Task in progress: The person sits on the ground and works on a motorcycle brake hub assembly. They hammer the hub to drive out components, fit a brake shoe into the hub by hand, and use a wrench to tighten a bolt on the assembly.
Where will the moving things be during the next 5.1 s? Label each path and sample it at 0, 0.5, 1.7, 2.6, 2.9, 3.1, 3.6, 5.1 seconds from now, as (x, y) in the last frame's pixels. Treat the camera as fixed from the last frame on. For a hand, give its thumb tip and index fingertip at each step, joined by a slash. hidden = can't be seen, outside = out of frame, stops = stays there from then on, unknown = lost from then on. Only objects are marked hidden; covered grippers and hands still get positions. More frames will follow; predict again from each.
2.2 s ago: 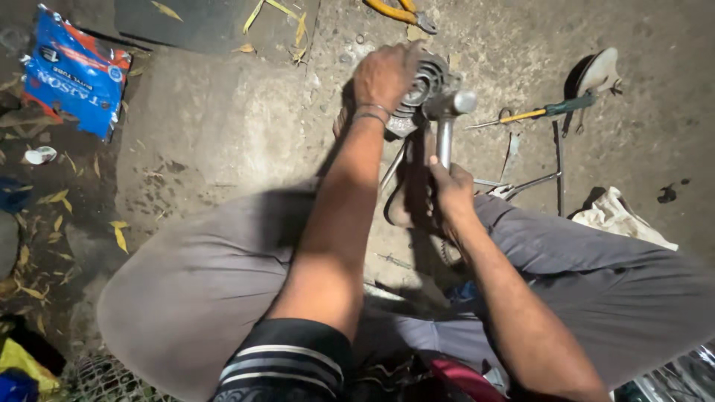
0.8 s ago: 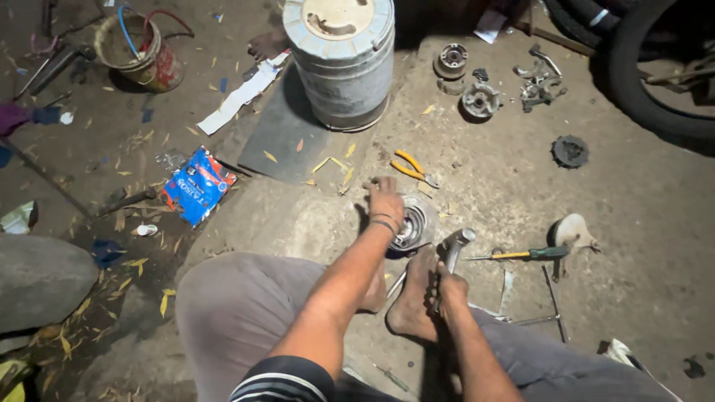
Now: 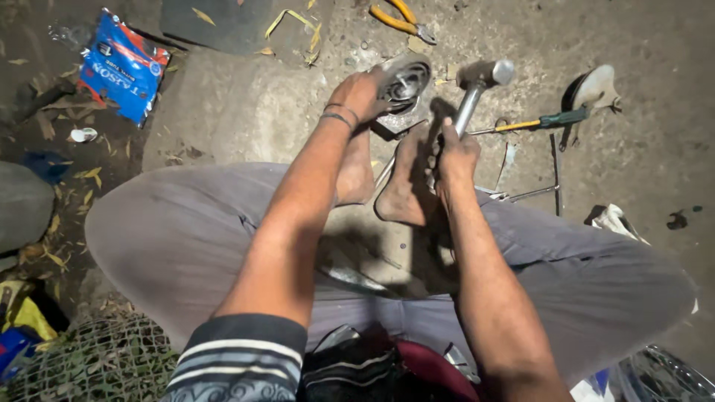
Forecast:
metal hammer: (471, 100) (440, 94) (429, 83) outside (494, 82) (464, 57) (590, 108) (552, 85)
silver ribbed brake hub plate: (404, 82) (402, 78) (406, 81) (408, 85) (407, 88) (408, 85) (407, 88) (410, 102)
left hand: (392, 103)/(382, 76) (393, 104)/(374, 86) (396, 108)/(381, 93) (368, 75)/(364, 73) (369, 73)/(362, 75) (366, 77)/(365, 75) (363, 83)/(360, 79) (366, 79)/(354, 73)
right hand: (447, 114)/(441, 136) (420, 122)/(426, 138) (412, 114)/(421, 132) (481, 73)/(500, 77) (450, 99)/(484, 100) (434, 108)/(438, 120) (463, 116)/(480, 130) (493, 119)/(493, 137)

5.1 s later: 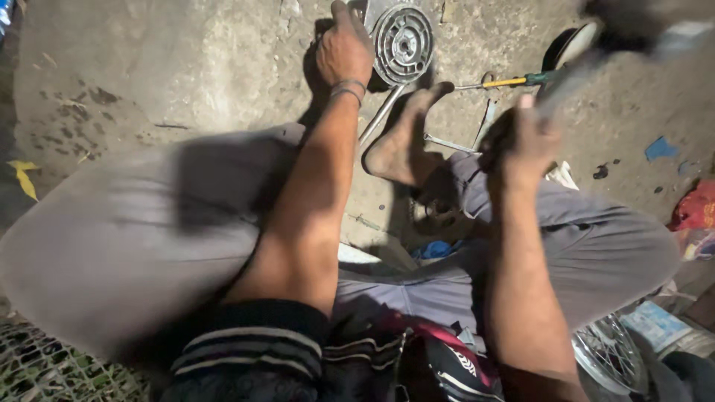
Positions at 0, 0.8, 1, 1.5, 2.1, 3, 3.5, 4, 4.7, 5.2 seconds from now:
metal hammer: (598, 56) (438, 102) (437, 101) (436, 101) (435, 101) (432, 103) (431, 103) (413, 103) (413, 103) hidden
silver ribbed brake hub plate: (402, 45) (397, 44) (399, 46) (395, 44) (396, 43) (437, 22) hidden hidden hidden hidden
dusty beige brake plate with lever: (572, 47) (572, 47) (572, 47) (572, 47) (572, 47) (572, 47) (572, 47) (572, 47) (594, 11) (471, 200)
left hand: (355, 10)/outside (405, 41)/(404, 45) (416, 34)/(418, 31) (524, 59)/(528, 52) (388, 90)/(423, 23) outside outside (387, 135)/(381, 84) (401, 96)/(397, 42) (483, 158)/(511, 72)
right hand: (525, 88)/(518, 106) (418, 119)/(434, 119) (417, 126)/(431, 123) (413, 125)/(427, 124) (412, 125)/(425, 121) (409, 122)/(415, 119) (413, 122)/(421, 122) (472, 77)/(478, 84) outside/(584, 23) (458, 237)/(494, 213)

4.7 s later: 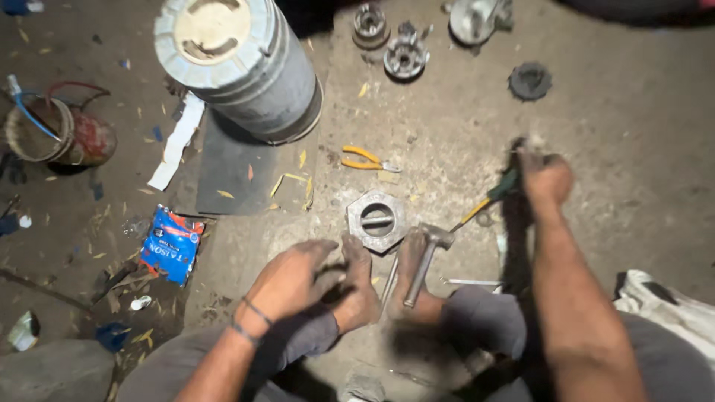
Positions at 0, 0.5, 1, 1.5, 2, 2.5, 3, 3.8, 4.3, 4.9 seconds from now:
dusty beige brake plate with lever: (534, 154) (319, 343) (328, 371) (312, 369) (323, 341) (339, 309) (342, 288) (347, 281) (348, 281) (357, 265)
left hand: (336, 276)/(331, 245) (288, 320)/(323, 266) (309, 400)/(325, 313) (297, 390)/(313, 317) (306, 368)/(314, 304) (329, 335)/(328, 286) (338, 317)/(337, 278) (344, 310)/(341, 272) (343, 314)/(340, 274) (356, 291)/(344, 264)
right hand: (516, 148)/(538, 162) (365, 375)/(363, 351) (364, 309)/(381, 302) (348, 316)/(353, 301) (355, 289)/(359, 267) (365, 277)/(373, 255) (372, 258)/(374, 243) (368, 251)/(365, 231) (374, 246)/(366, 233) (392, 237)/(388, 230)

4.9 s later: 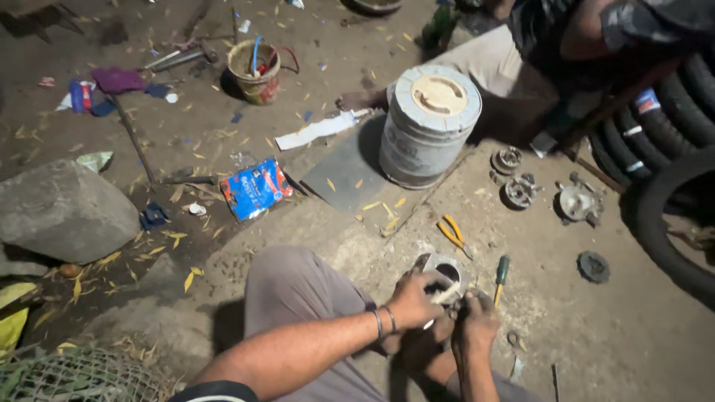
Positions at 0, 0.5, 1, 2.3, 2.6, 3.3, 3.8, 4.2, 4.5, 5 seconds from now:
dusty beige brake plate with lever: (444, 296) (427, 318) (441, 303) (436, 291) (426, 275) (399, 290) (413, 290) (431, 288) (429, 291) (410, 299)
left hand: (446, 309)/(447, 286) (432, 302)/(451, 283) (443, 280)/(441, 275) (437, 271)/(429, 262) (412, 259)/(408, 249) (389, 267)/(391, 256) (414, 268)/(403, 262) (430, 271)/(423, 265) (429, 270)/(424, 267) (417, 283)/(402, 277)
right hand: (471, 297)/(469, 291) (464, 305)/(460, 296) (483, 296)/(479, 300) (486, 288)/(480, 284) (612, 338)/(587, 342) unknown

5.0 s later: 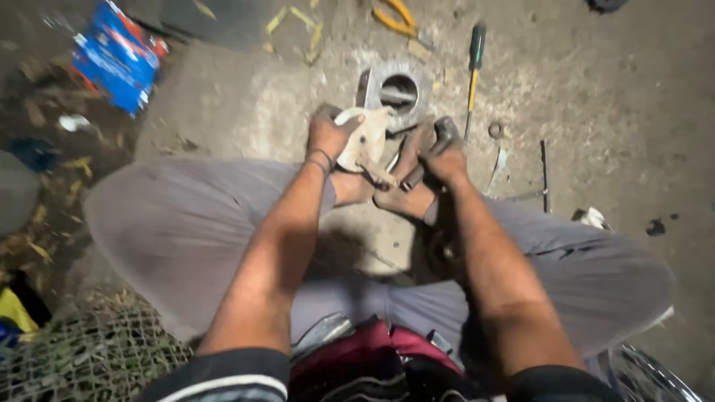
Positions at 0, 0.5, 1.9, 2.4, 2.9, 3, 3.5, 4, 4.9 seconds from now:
metal hammer: (436, 147) (448, 118) (472, 83) (458, 89) (447, 140) (445, 150) (427, 156) stops
dusty beige brake plate with lever: (363, 138) (370, 139) (372, 123) (377, 125) (366, 115) (365, 107) (381, 95) (405, 79) (396, 52)
left hand: (366, 115)/(346, 113) (365, 115)/(340, 110) (367, 97)/(348, 106) (371, 99)/(351, 107) (335, 78)/(341, 96) (331, 73)/(341, 89) (367, 55)/(369, 62) (392, 46)/(397, 53) (392, 58)/(383, 42)
right hand: (411, 142)/(438, 125) (435, 115)/(437, 125) (451, 97)/(452, 120) (439, 91)/(447, 116) (434, 122)/(430, 133) (424, 136)/(428, 145) (388, 123)/(410, 109) (431, 82)/(425, 97) (414, 97)/(412, 87)

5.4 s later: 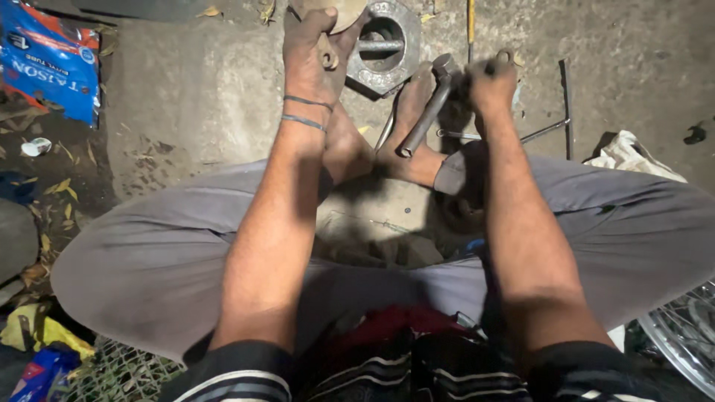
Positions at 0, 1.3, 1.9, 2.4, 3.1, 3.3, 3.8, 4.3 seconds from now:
dusty beige brake plate with lever: (333, 13) outside outside (318, 53) (370, 66) (401, 97) (442, 131) (432, 142)
silver ring wrench: hidden hidden (505, 101) (473, 146) (512, 166) (525, 177) (548, 174) (561, 201)
left hand: (328, 12)/outside outside (239, 0)/outside (239, 80)/(302, 62) (294, 88)/(350, 69) (335, 107)/(374, 79) (423, 190)/(423, 106) (430, 179)/(416, 106)
right hand: (467, 61)/(471, 66) (452, 88)/(464, 80) (500, 86)/(507, 78) (455, 172)/(450, 162) (470, 174)/(470, 169) (504, 177)/(479, 164) (537, 175)/(503, 161) (558, 200)/(529, 178)

